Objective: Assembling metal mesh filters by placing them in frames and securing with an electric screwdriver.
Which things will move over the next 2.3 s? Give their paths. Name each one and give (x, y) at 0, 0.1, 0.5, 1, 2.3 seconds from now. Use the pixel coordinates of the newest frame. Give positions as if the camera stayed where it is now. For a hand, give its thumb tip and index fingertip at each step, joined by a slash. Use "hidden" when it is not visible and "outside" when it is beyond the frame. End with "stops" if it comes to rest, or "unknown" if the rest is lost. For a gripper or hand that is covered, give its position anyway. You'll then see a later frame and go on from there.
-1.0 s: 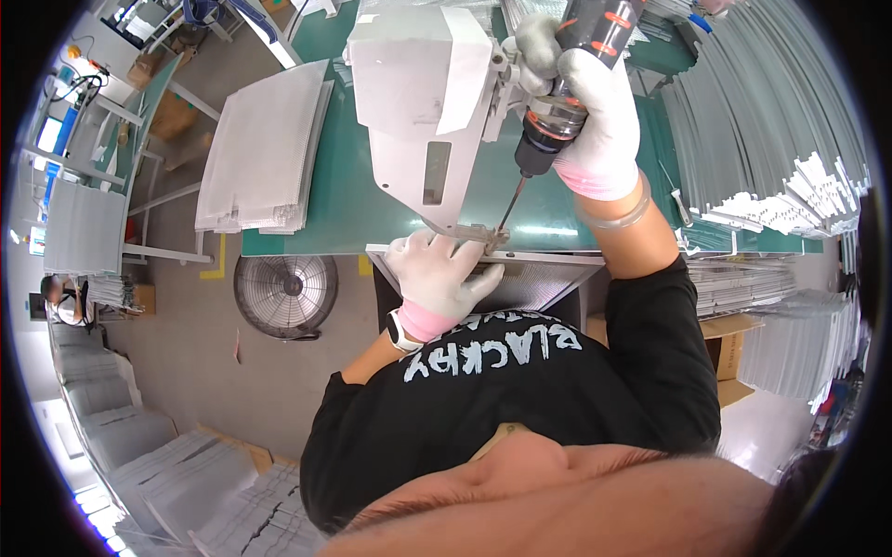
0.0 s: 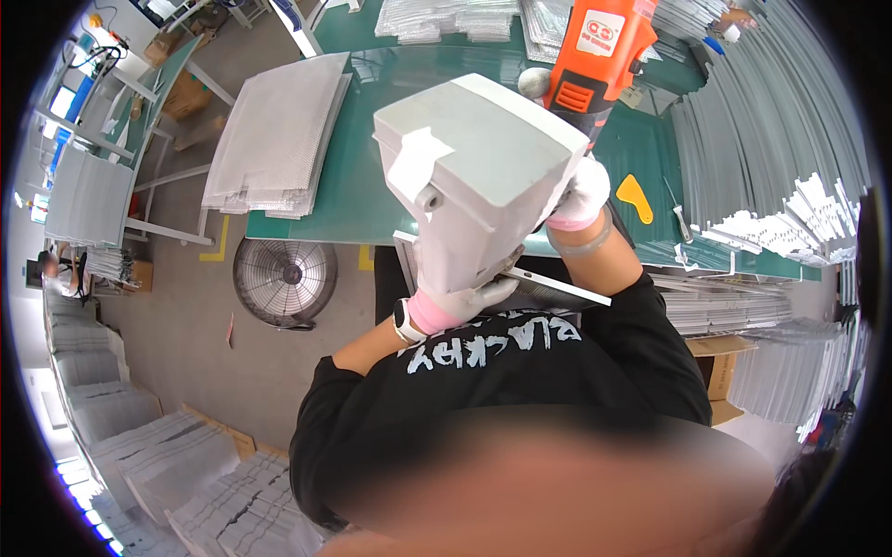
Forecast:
orange electric screwdriver with gray screw feeder: (513, 146) (505, 141) (630, 52) (764, 54) (764, 54)
framed metal mesh filter: (524, 292) (525, 290) (503, 270) (463, 203) (472, 204)
small mallet with yellow head and black handle: hidden hidden (599, 193) (599, 193) (551, 145)
left hand: (508, 278)/(515, 247) (509, 276)/(514, 242) (495, 232)/(482, 212) (424, 122)/(413, 97) (398, 294)/(407, 285)
right hand: (551, 161)/(510, 76) (552, 157)/(505, 70) (705, 1)/outside unknown

